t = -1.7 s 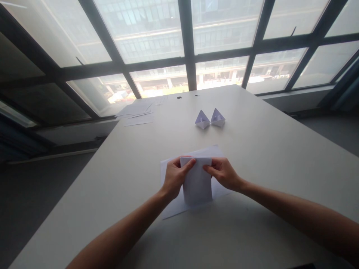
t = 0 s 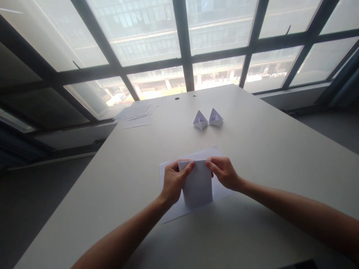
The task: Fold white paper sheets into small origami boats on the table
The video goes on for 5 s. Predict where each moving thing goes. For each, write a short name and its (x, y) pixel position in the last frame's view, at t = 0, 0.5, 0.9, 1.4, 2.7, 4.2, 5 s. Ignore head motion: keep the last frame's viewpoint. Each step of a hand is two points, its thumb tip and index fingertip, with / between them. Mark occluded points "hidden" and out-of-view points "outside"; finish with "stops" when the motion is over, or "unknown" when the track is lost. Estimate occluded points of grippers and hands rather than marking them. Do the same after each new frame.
white paper sheet for origami: (197, 183) (197, 183) (199, 185) (200, 180) (204, 183) (204, 176) (201, 181)
large flat white paper sheet: (194, 182) (194, 182) (194, 182) (194, 182) (202, 195) (202, 201) (202, 201)
left hand: (193, 164)/(193, 164) (193, 164)/(193, 165) (192, 163)/(194, 165) (190, 162)/(193, 165) (193, 162)/(197, 171) (195, 164)/(200, 168) (188, 160)/(195, 160)
right hand: (207, 162)/(210, 173) (207, 162)/(212, 175) (209, 161)/(215, 174) (212, 160)/(218, 172) (211, 156)/(218, 169) (212, 152)/(216, 163) (210, 158)/(215, 171)

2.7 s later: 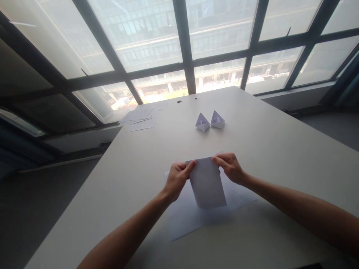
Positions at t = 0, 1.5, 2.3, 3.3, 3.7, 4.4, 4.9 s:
white paper sheet for origami: (207, 183) (207, 177) (205, 181) (199, 191) (201, 198) (212, 172) (200, 163)
large flat white paper sheet: (205, 195) (205, 203) stops
left hand: (196, 163)/(200, 172) (198, 165)/(203, 169) (192, 161)/(198, 162) (203, 170)/(201, 179) (206, 176)/(202, 186) (193, 175)/(191, 183) (198, 167)/(198, 169)
right hand: (213, 157)/(221, 170) (215, 153)/(219, 164) (213, 159)/(218, 172) (205, 168)/(213, 174) (203, 172)/(207, 175) (215, 149)/(218, 155) (219, 142)/(209, 156)

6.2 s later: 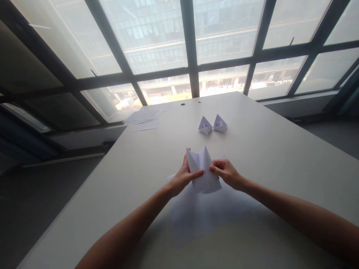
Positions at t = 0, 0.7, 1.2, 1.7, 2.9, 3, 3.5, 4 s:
white paper sheet for origami: (204, 172) (202, 177) (204, 182) (204, 182) (201, 187) stops
left hand: (203, 170)/(188, 149) (186, 163)/(187, 151) (200, 182)/(201, 174) (200, 181)/(201, 170) (193, 178)/(198, 167) stops
right hand: (210, 167)/(215, 174) (215, 166)/(210, 161) (213, 166)/(215, 165) (214, 166)/(219, 167) (214, 180)/(201, 179) stops

